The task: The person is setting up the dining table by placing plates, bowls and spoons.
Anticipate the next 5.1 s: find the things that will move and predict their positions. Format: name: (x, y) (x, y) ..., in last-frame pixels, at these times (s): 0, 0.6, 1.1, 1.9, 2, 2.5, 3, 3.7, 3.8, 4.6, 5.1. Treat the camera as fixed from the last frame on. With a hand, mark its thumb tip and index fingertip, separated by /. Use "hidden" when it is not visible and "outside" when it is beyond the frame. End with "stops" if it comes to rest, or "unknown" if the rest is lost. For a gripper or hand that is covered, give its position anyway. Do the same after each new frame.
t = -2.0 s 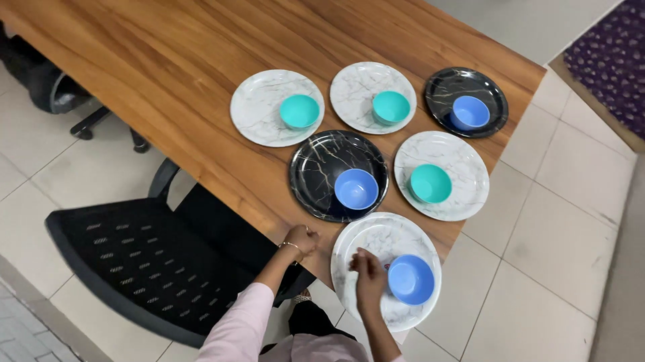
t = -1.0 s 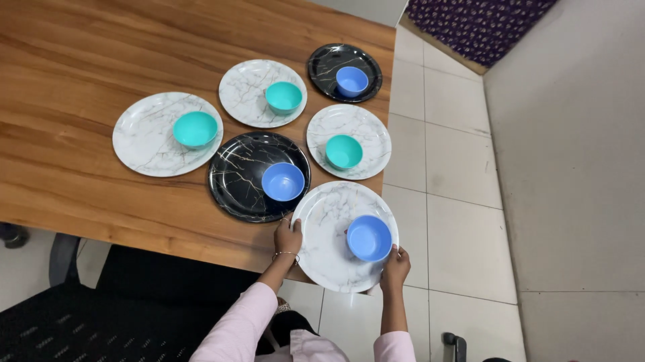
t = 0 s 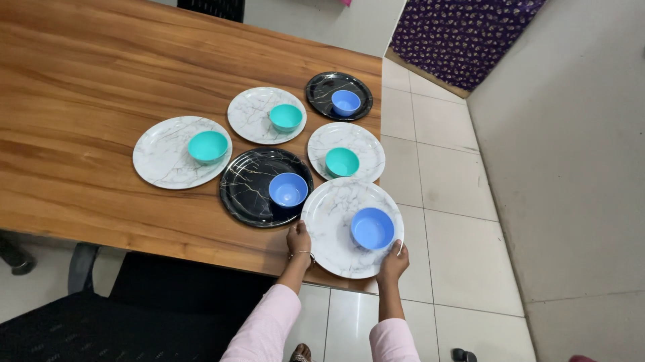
white marble plate with blue bowl: (352, 227) (358, 239) (349, 249) (314, 256) (314, 256) (308, 246) (288, 253) (288, 244) (283, 241) (257, 235) (249, 220)
left hand: (301, 220)/(302, 218) (260, 226)/(258, 228) (260, 223)/(260, 224) (244, 213)/(246, 215) (231, 214)/(233, 216) (220, 204)/(222, 210) (248, 202)/(252, 202) (248, 182)/(247, 184) (249, 179)/(248, 181) (198, 179)/(198, 185) (182, 203)/(181, 207)
right hand: (399, 239)/(396, 237) (402, 252)/(396, 250) (395, 260)/(390, 258) (362, 261)/(359, 260) (362, 261)/(358, 260) (350, 263)/(350, 264) (331, 273)/(331, 272) (331, 257)/(331, 257) (327, 252)/(326, 252) (300, 238)/(305, 249) (285, 227)/(288, 242)

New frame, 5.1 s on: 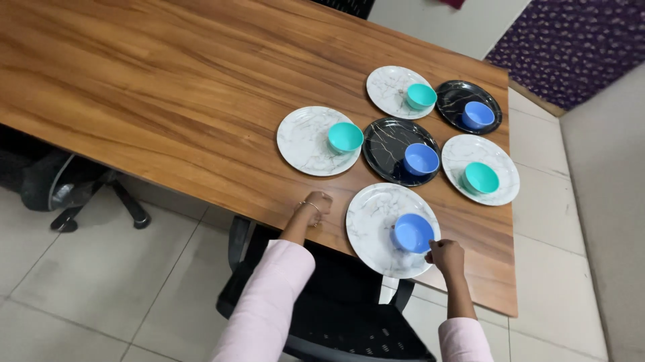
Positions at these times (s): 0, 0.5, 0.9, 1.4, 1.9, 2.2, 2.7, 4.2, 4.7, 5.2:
white marble plate with teal bowl: (319, 141) (319, 141) (319, 141) (319, 141) (319, 141) (319, 141) (318, 145) (171, 147) (172, 148) (169, 136)
left hand: (330, 199)/(329, 202) (359, 213)/(359, 216) (371, 207)/(372, 207) (321, 175)/(322, 179) (285, 159)/(284, 163) (286, 164)/(288, 166) (291, 162)/(289, 162) (126, 160)/(133, 161) (129, 163)/(134, 168) (110, 126)/(113, 140)
right hand: (432, 238)/(431, 253) (418, 244)/(416, 248) (409, 215)/(408, 216) (385, 192)/(383, 191) (338, 181)/(337, 179) (332, 185)/(330, 185) (328, 180)/(328, 184) (176, 171)/(176, 174) (165, 162)/(164, 171) (225, 165)/(219, 171)

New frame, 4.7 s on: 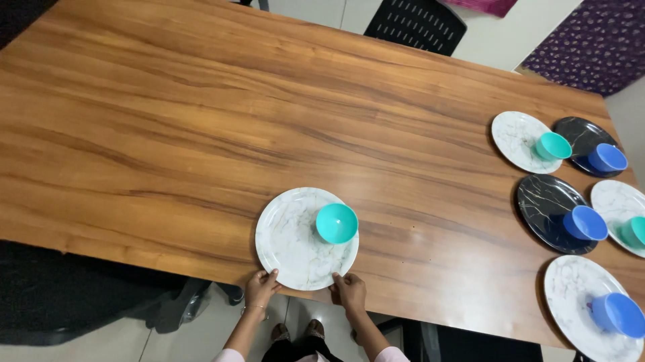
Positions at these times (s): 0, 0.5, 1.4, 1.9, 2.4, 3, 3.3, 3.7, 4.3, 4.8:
white marble plate with teal bowl: (306, 238) (307, 225) stops
black marble plate with blue bowl: (557, 213) (557, 213) (557, 213) (554, 213) (552, 218) (479, 167) (427, 118) (400, 94) (403, 79) (401, 79)
left hand: (275, 270)/(275, 271) (260, 238)/(261, 251) (393, 216)/(392, 221) (490, 215)/(485, 218) (497, 223)/(491, 223) (437, 187)/(429, 186) (395, 142)/(390, 143) (375, 117)/(370, 118) (378, 100)/(371, 103) (378, 99)/(371, 102)
right hand: (335, 272)/(335, 282) (393, 260)/(384, 265) (525, 251)/(517, 249) (524, 247)/(516, 246) (524, 250)/(518, 250) (470, 204)/(465, 207) (425, 153)/(422, 157) (402, 123)/(400, 127) (404, 108)/(401, 112) (403, 108)/(400, 112)

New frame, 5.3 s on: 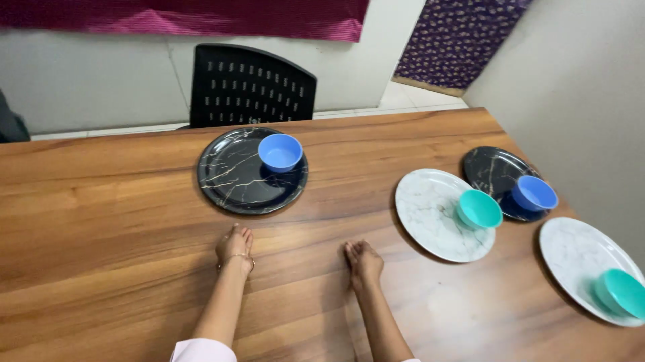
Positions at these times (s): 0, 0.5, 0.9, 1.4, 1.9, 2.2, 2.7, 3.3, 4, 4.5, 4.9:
white marble plate with teal bowl: (445, 215) (445, 215) (443, 213) (419, 221) (306, 263) outside outside outside outside outside outside
left hand: (239, 225)/(242, 226) (378, 245)/(378, 246) (404, 239)/(399, 239) (378, 252)/(374, 249) (274, 310)/(271, 303) outside outside outside outside outside outside
right hand: (364, 241)/(357, 241) (464, 260)/(454, 263) (450, 253)/(448, 255) (432, 264)/(431, 261) (349, 297)/(349, 295) outside outside outside outside outside outside

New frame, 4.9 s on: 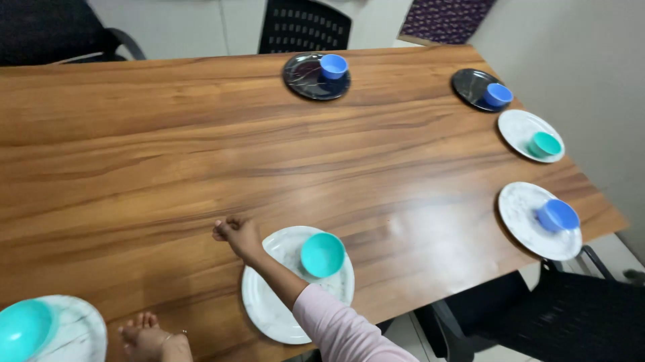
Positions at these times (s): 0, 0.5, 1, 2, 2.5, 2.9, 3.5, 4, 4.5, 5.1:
left hand: (120, 330)/(133, 322) (320, 217)/(323, 217) (357, 251)/(356, 250) (463, 224)/(442, 219) (491, 202)/(467, 197) (530, 193)/(507, 192) (515, 175)/(498, 177) (496, 174)/(489, 174) (469, 171)/(460, 173) (453, 124)/(449, 125)
right hand: (218, 221)/(219, 228) (399, 190)/(394, 190) (460, 216)/(453, 217) (494, 211)/(482, 204) (526, 199)/(513, 193) (560, 187)/(542, 183) (541, 162)/(525, 161) (498, 152)/(486, 154) (471, 144)/(461, 148) (456, 77)/(449, 78)

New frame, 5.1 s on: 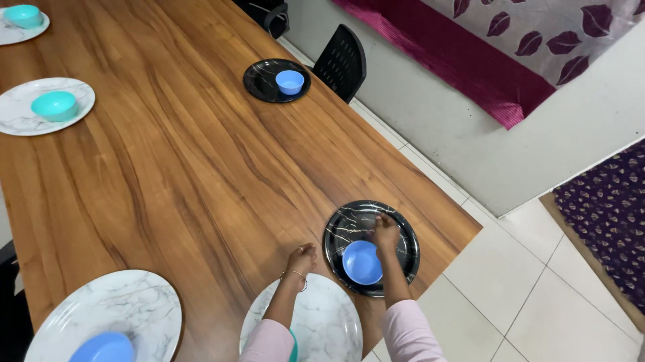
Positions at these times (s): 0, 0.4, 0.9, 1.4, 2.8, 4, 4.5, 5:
black marble plate with blue bowl: (371, 247) (373, 247) (398, 207) (408, 202) stops
white marble plate with teal bowl: (305, 327) (305, 327) (305, 327) (305, 327) (303, 279) (410, 155) (391, 82) (349, 27)
left hand: (314, 246)/(317, 246) (327, 243)/(325, 243) (353, 207)/(353, 209) (316, 207)/(312, 209) (228, 285)/(221, 285) (350, 187)/(338, 196) (342, 110)/(331, 122) (313, 53)/(305, 66)
right hand: (376, 215)/(377, 213) (397, 222)/(402, 218) (410, 188)/(414, 183) (379, 172)/(380, 171) (317, 214)/(317, 210) (390, 116)/(389, 117) (369, 56)/(366, 58) (323, 9)/(321, 13)

